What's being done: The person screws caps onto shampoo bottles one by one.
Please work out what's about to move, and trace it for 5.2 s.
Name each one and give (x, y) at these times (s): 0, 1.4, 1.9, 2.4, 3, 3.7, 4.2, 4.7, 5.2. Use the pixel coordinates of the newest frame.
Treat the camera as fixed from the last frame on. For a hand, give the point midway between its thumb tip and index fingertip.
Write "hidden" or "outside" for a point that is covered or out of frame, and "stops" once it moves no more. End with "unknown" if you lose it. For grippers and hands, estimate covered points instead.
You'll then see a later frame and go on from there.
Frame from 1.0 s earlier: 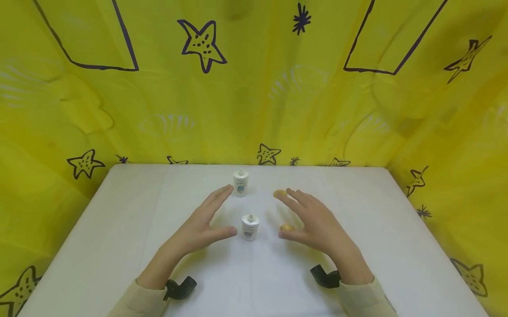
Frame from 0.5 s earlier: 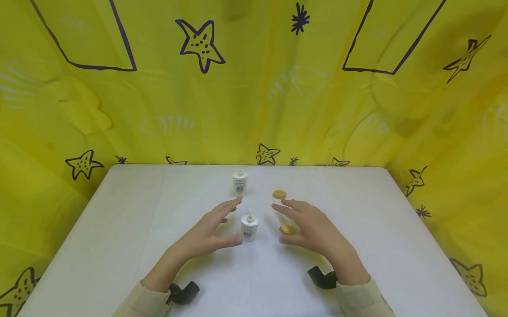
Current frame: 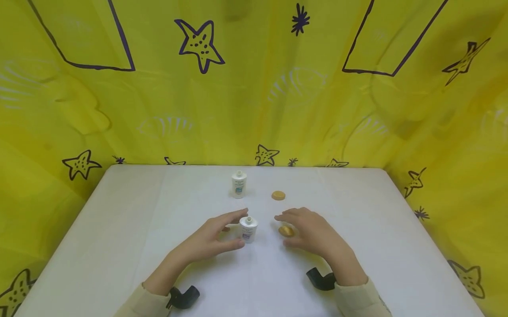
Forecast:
golden yellow bottle cap: (286, 231) (278, 217) (276, 214) (270, 214) (264, 220) (262, 218) stops
left hand: (250, 228) (259, 225) (258, 223) (257, 225) (262, 230) stops
right hand: (283, 232) (279, 218) (279, 214) (275, 215) (269, 223) (269, 221) (269, 223) (267, 227) (265, 227)

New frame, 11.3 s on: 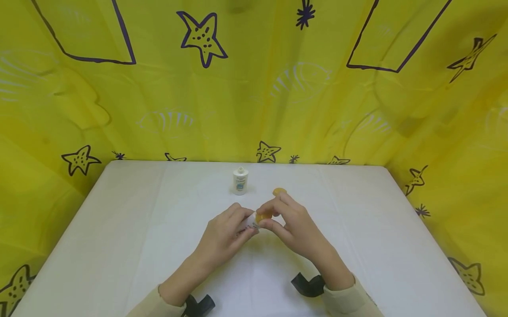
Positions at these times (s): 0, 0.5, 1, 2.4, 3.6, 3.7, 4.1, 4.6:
golden yellow bottle cap: (262, 217) (262, 217) (262, 217) (251, 204) (252, 211) stops
left hand: (259, 224) (258, 224) (258, 226) (255, 213) (252, 217) stops

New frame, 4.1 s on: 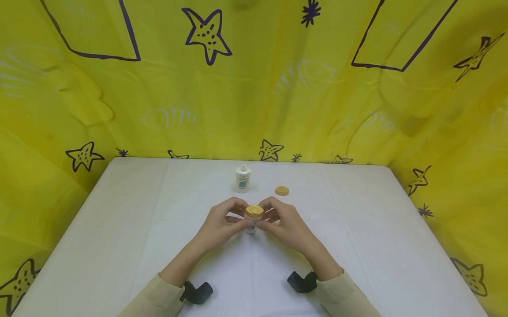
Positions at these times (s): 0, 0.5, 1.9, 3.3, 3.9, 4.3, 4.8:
small white shampoo bottle with blue label picture: (243, 179) (243, 179) (243, 179) (243, 181) (233, 175) (238, 182) (242, 193)
golden yellow bottle cap: (282, 190) (282, 190) (282, 190) (274, 188) (270, 182) (273, 184) (272, 188)
left hand: (255, 217) (255, 218) (234, 184) (246, 181) (236, 177) (241, 185) (244, 197)
right hand: (260, 218) (260, 219) (287, 193) (275, 189) (272, 184) (276, 185) (274, 189)

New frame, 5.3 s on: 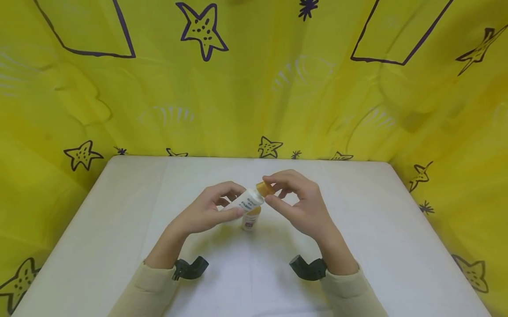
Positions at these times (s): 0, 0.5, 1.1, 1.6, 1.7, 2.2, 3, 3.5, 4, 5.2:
right hand: (269, 191) (268, 195) (268, 193) (268, 201) (269, 203) (267, 199) (268, 200) (266, 197) stops

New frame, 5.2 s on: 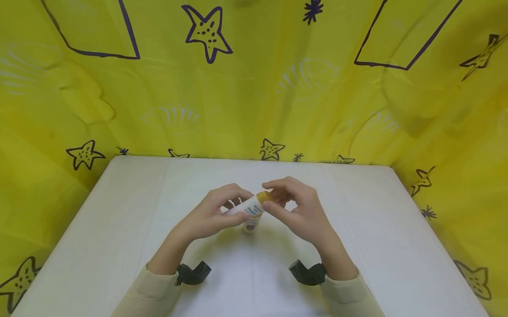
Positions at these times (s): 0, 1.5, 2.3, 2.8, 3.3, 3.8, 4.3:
small white shampoo bottle with blue label picture: (248, 210) (249, 205) (251, 201) (254, 199) (257, 187) (262, 175) (257, 174)
golden yellow bottle cap: (265, 198) (268, 197) (271, 192) (273, 191) (261, 169) (266, 161) (258, 162)
left hand: (254, 211) (259, 208) (261, 202) (263, 201) (260, 182) (263, 168) (258, 168)
right hand: (267, 198) (268, 200) (270, 191) (272, 192) (267, 188) (270, 171) (265, 171)

